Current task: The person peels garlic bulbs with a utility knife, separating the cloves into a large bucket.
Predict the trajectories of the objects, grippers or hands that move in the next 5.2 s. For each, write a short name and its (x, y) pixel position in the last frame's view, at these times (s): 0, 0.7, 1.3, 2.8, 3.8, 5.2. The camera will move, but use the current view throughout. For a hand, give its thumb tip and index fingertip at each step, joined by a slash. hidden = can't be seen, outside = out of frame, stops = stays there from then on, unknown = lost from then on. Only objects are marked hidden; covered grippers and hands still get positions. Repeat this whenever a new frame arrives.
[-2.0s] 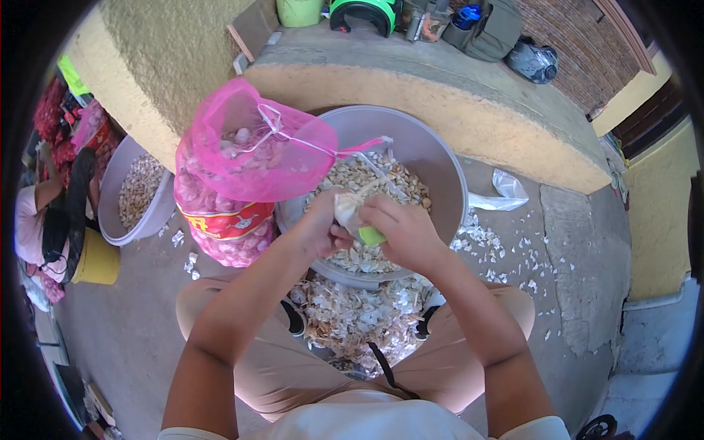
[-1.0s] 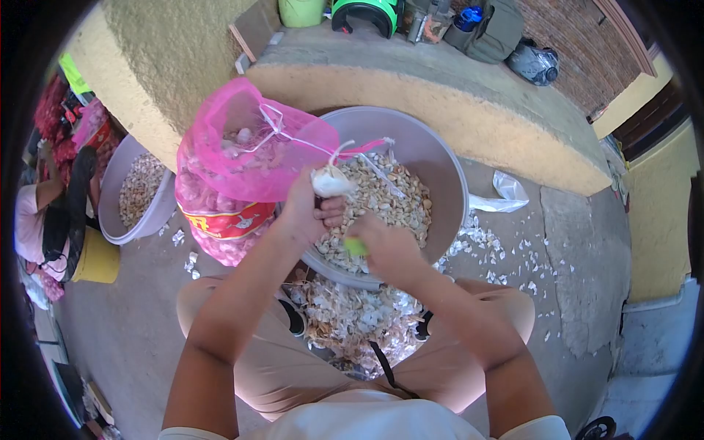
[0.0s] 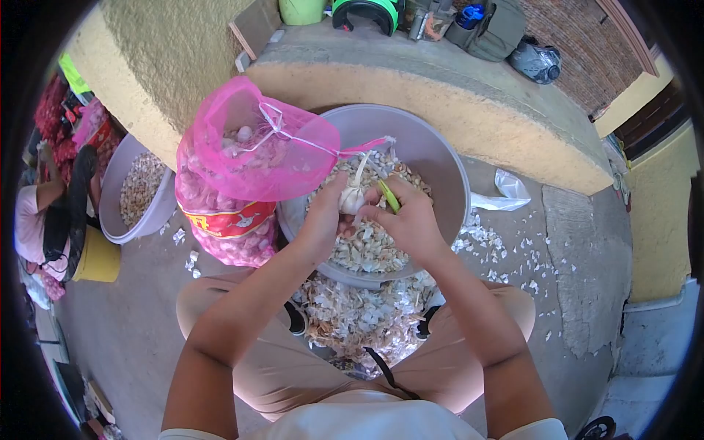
white garlic bulb: (351, 200) (353, 205) (338, 187) (354, 211) stops
yellow-green utility knife: (389, 197) (386, 202) (356, 261) (375, 226) (384, 220) (365, 236)
left hand: (339, 173)/(356, 198) (341, 177)/(356, 198) (323, 164)/(346, 187) (348, 179)/(358, 205) (349, 178)/(364, 196) (339, 176)/(359, 191)
right hand: (367, 211)/(373, 200) (367, 216)/(371, 205) (351, 281)/(356, 267) (356, 239)/(382, 239) (366, 231)/(383, 229) (350, 248)/(381, 244)

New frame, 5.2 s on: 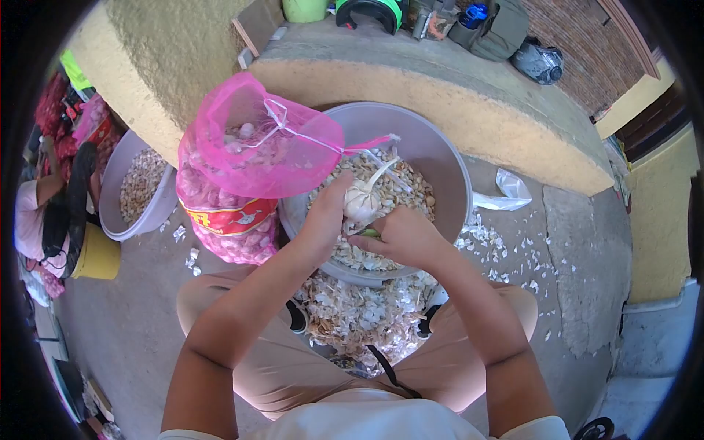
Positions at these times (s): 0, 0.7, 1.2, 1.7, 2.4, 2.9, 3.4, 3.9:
white garlic bulb: (361, 203) (376, 188) (374, 197) (386, 202) (381, 198) (387, 194) stops
yellow-green utility knife: (370, 233) (416, 211) (412, 205) (424, 214) (433, 233) (413, 229) stops
left hand: (344, 172)/(364, 188) (378, 191)/(374, 170) (381, 213)/(365, 176) (393, 220)/(392, 183) (382, 209)/(386, 174) (387, 207)/(377, 179) (373, 198)/(367, 191) (358, 185)/(358, 181)
right hand: (355, 245)/(386, 241) (386, 203)/(388, 182) (386, 212)/(389, 199) (407, 187)/(409, 211) (416, 253)/(409, 236) (395, 197)/(388, 200) (386, 203)/(387, 197) (396, 204)/(390, 196)

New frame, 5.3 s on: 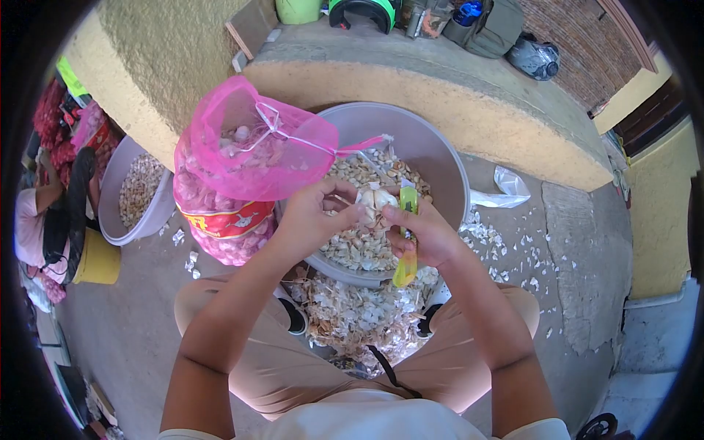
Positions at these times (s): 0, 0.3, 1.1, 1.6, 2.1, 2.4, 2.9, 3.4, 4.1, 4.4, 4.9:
white garlic bulb: (375, 205) (376, 206) (376, 207) (375, 208) (375, 202) (376, 205) (374, 209) (369, 206) (402, 192) (393, 199) (382, 206)
yellow-green utility knife: (407, 233) (404, 231) (406, 230) (403, 228) (406, 230) (405, 229) (402, 232) (395, 232) (407, 235) (405, 237) (394, 249)
left hand: (357, 207)/(353, 197) (355, 213)/(352, 200) (353, 197)/(349, 193) (352, 212)/(349, 204) (362, 206)/(357, 196) (356, 206)/(354, 206) (356, 212)/(358, 209) (356, 207)/(354, 214) (347, 277)/(345, 261) (363, 247)/(357, 227) (369, 230)/(360, 212)
right hand: (387, 207)/(374, 198) (375, 217)/(378, 200) (381, 212)/(376, 200) (373, 216)/(373, 201) (389, 204)/(377, 196) (383, 200)/(379, 197) (381, 204)/(373, 210) (375, 204)/(368, 205) (420, 174)/(392, 189) (410, 181)/(390, 194) (401, 187)/(380, 205)

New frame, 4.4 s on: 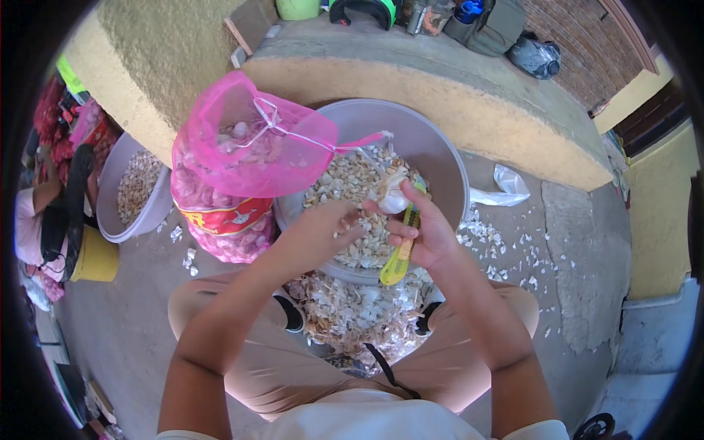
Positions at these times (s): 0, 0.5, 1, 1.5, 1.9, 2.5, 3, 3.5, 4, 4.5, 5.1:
white garlic bulb: (393, 196) (381, 203) (378, 207) (361, 210) (362, 203) (362, 210) (368, 215) (373, 209) (378, 200) (391, 198) (413, 194)
yellow-green utility knife: (405, 235) (393, 247) (395, 242) (383, 218) (388, 213) (383, 221) (396, 219) (396, 230) (407, 225) (423, 221) (441, 217)
left hand: (362, 244)/(356, 224) (368, 228)/(359, 209) (349, 199)/(348, 192) (366, 216)/(356, 202) (363, 219)/(350, 192) (355, 225)/(357, 196) (358, 219)/(362, 204) (340, 198)/(360, 200) (339, 219)/(336, 222) (343, 341)/(336, 340) (335, 343)/(328, 334)
right hand: (410, 178)/(390, 191) (400, 185)/(380, 202) (389, 192)/(372, 201) (355, 236)/(366, 189) (359, 228)/(368, 188) (355, 235)/(360, 197) (357, 235)/(358, 192) (370, 224)/(366, 203) (380, 206)/(379, 198) (392, 208)/(392, 198) (413, 210)/(411, 188)

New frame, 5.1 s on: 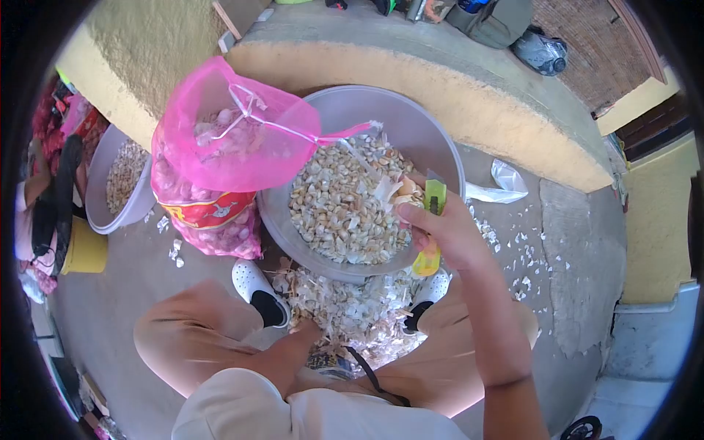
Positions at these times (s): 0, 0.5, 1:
white garlic bulb: (400, 195) (384, 198) (378, 194)
yellow-green utility knife: (431, 222) (418, 227) (412, 219)
left hand: (320, 339)/(314, 330) (291, 313)/(278, 298) (306, 316)/(291, 318)
right hand: (399, 215)/(399, 187) (383, 213)/(382, 190) (376, 209)/(378, 184)

